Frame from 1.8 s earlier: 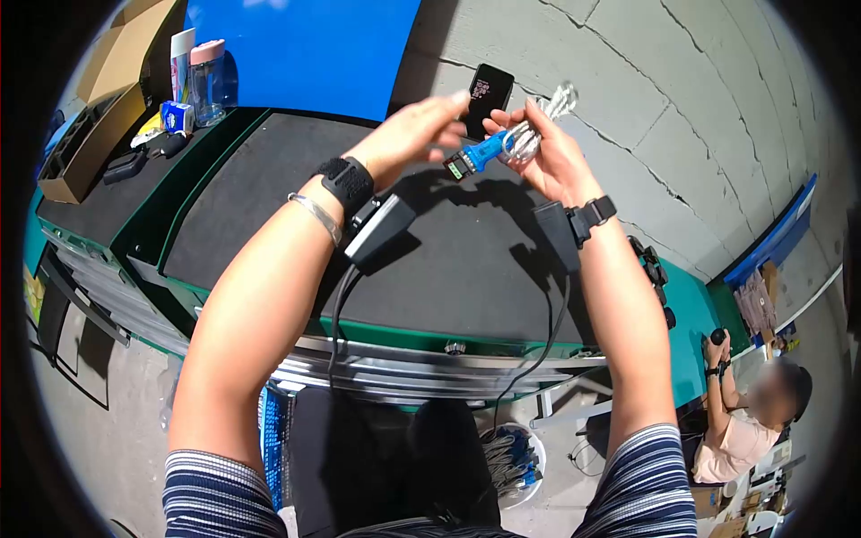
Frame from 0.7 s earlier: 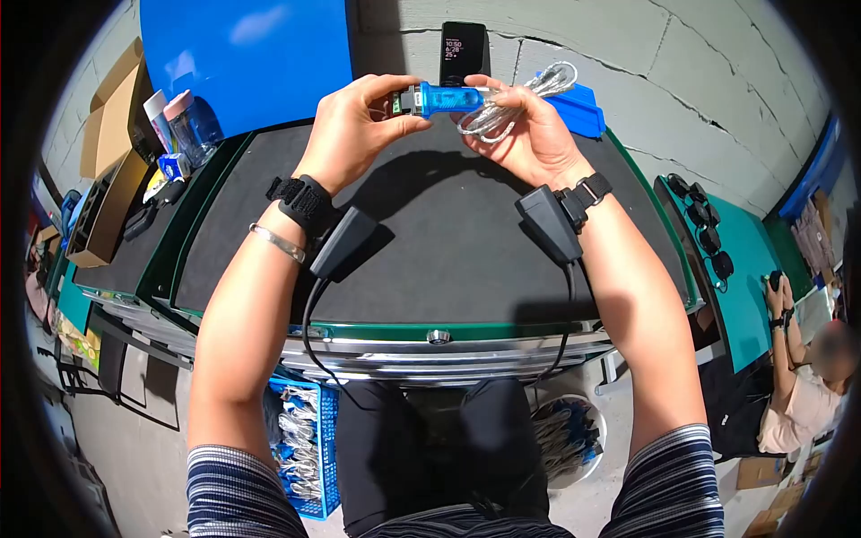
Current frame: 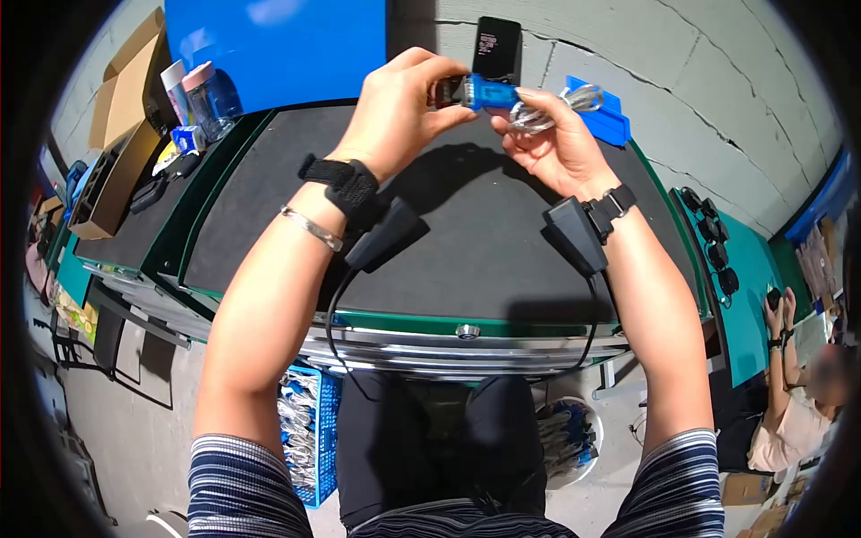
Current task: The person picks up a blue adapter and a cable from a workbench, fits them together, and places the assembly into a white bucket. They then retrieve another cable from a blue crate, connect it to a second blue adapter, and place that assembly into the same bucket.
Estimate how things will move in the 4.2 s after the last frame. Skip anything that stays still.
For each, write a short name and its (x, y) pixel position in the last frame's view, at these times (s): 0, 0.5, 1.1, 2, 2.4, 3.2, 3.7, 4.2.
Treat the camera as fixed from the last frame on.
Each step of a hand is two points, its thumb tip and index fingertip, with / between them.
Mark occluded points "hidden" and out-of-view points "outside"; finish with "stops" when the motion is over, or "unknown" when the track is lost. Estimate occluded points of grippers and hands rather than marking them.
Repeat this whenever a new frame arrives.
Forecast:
coiled silver cable with blue plug: (529, 104) (531, 104) (568, 94) (535, 103) (532, 103) (546, 103) stops
small green terminal adapter board: (449, 91) (454, 93) (451, 77) (455, 95) (453, 98) (462, 91) (470, 100) (464, 115)
left hand: (468, 110)/(465, 69) (472, 114)/(458, 75) (470, 96)/(463, 55) (471, 119)/(464, 77) (469, 119)/(458, 74) (451, 78)/(463, 101) (474, 93)/(475, 97) (485, 142)/(480, 100)
right hand: (524, 89)/(509, 92) (524, 87)/(512, 94) (577, 78)/(565, 87) (534, 88)/(515, 88) (526, 89)/(511, 90) (530, 90)/(514, 85) (563, 71)/(516, 89) (576, 68)/(527, 82)

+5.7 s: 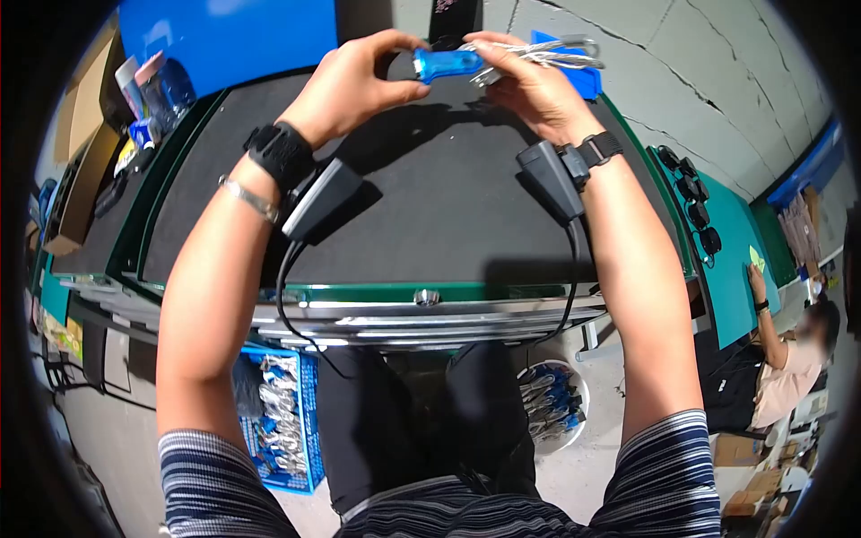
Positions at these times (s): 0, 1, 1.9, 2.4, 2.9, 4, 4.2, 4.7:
coiled silver cable with blue plug: (498, 59) (494, 58) (499, 53) (515, 56) (498, 50) (517, 52) stops
small green terminal adapter board: (402, 66) (404, 76) (404, 74) (420, 72) (404, 47) (432, 51) (450, 46) (451, 81)
left hand: (420, 92)/(416, 53) (441, 96)/(431, 78) (420, 45)/(423, 74) (430, 66)/(425, 89) (420, 67)/(407, 33) (456, 77)/(434, 47) (471, 72)/(454, 32) (473, 56)/(468, 91)
right hand: (482, 48)/(470, 44) (513, 21)/(476, 49) (498, 28)/(470, 40) (510, 20)/(472, 44) (521, 14)/(458, 34) (548, 18)/(497, 44) (536, 27)/(515, 45) (528, 38)/(510, 41)

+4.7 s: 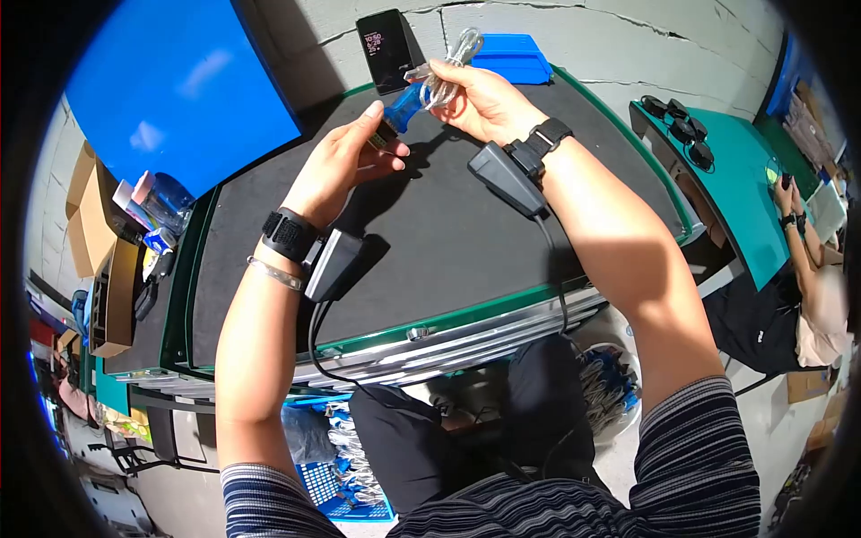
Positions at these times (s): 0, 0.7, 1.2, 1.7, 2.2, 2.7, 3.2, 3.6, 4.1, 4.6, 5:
coiled silver cable with blue plug: (435, 82) (430, 73) (437, 77) (440, 72) (447, 69) (445, 70) (439, 71) (437, 75) (439, 69) (433, 72) (435, 74)
small green terminal adapter board: (383, 134) (355, 118) (362, 119) (359, 116) (362, 116) (358, 112) (357, 115) (356, 110) (362, 114) (350, 109) (353, 110)
left hand: (386, 109)/(401, 137) (381, 129)/(361, 100) (387, 130)/(367, 101) (380, 130)/(358, 103) (386, 129)/(362, 103) (383, 125)/(357, 98) (382, 126)/(356, 96) (378, 121)/(355, 92) (390, 127)/(362, 105) (375, 120)/(350, 85) (375, 126)/(354, 95)
right hand: (439, 60)/(426, 70) (414, 72)/(401, 67) (407, 70)/(407, 91) (413, 63)/(414, 86) (415, 62)/(420, 79) (420, 54)/(415, 66) (414, 58)/(408, 63) (419, 58)/(406, 67) (419, 57)/(420, 64) (406, 70)/(394, 80) (402, 74)/(391, 80)

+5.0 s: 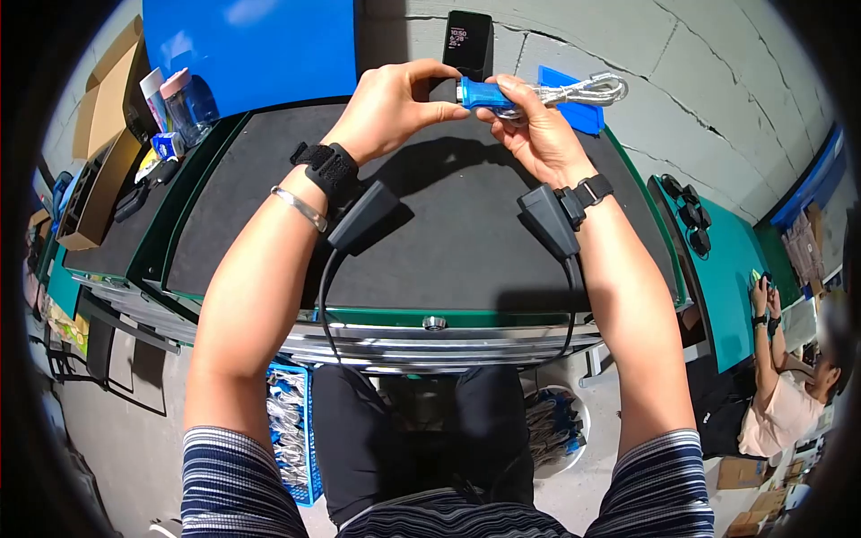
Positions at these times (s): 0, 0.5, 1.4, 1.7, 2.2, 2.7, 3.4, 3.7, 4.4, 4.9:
coiled silver cable with blue plug: (533, 94) (539, 95) (541, 90) (535, 94) (522, 88) (535, 89) (501, 98) (462, 106) (457, 112) (458, 100)
small green terminal adapter board: (445, 91) (449, 88) (449, 88) (449, 97) (461, 120) (470, 111) (496, 187) (479, 209) (509, 113) (528, 54)
left hand: (461, 115)/(449, 78) (467, 112)/(455, 69) (465, 111)/(457, 68) (472, 111)/(453, 82) (460, 87)/(478, 127) (475, 114)/(473, 130) (451, 70)/(458, 89) (452, 67)/(451, 81) (457, 140)/(433, 133) (475, 117)/(455, 131)
right hand: (507, 80)/(488, 81) (515, 81)/(497, 78) (511, 78)/(497, 77) (516, 74)/(497, 85) (512, 76)/(505, 90) (522, 75)/(520, 92) (520, 69)/(479, 99) (485, 83)/(441, 118) (483, 121)/(476, 85) (521, 67)/(495, 73)

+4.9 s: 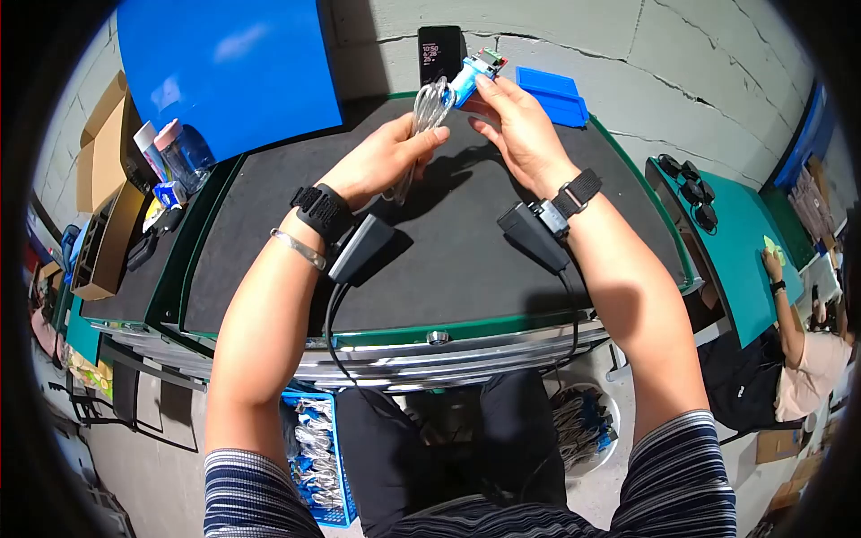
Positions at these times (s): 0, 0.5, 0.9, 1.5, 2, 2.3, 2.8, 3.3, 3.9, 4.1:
coiled silver cable with blue plug: (430, 118) (426, 117) (431, 126) (438, 132) (444, 135) (445, 139) (469, 128) (673, 338) (613, 469) (609, 452)
small green terminal adapter board: (490, 61) (491, 51) (483, 49) (482, 50) (483, 50) (485, 58) (507, 54) (704, 255) (624, 451) (625, 438)
left hand: (448, 132)/(434, 149) (441, 112)/(432, 143) (451, 121)/(440, 154) (456, 140)/(452, 151) (465, 170)/(458, 172) (465, 178)/(461, 172) (472, 185)/(482, 158) (472, 202)/(471, 193) (478, 206)/(484, 198) (471, 205)/(478, 197)
right hand: (485, 75)/(463, 84) (482, 75)/(462, 72) (486, 73)/(457, 72) (482, 73)/(451, 73) (488, 74)/(460, 73) (489, 77)/(460, 79) (495, 75)/(451, 93) (697, 316)/(658, 322) (596, 468)/(598, 466) (597, 458)/(601, 455)

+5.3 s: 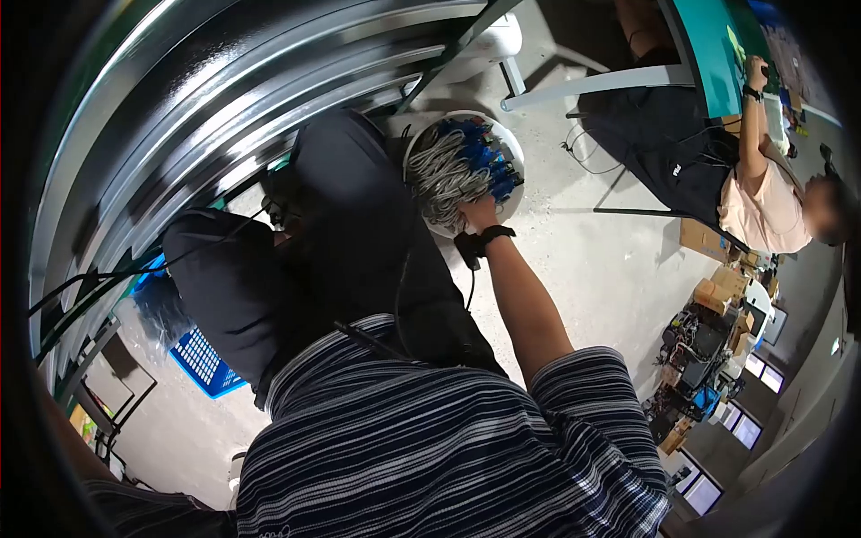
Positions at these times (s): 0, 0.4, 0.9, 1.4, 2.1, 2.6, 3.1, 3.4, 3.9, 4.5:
right hand: (454, 204)/(471, 195) (459, 196)/(472, 194) (451, 194)/(476, 189) (415, 175)/(428, 143) (448, 204)/(460, 180) unknown

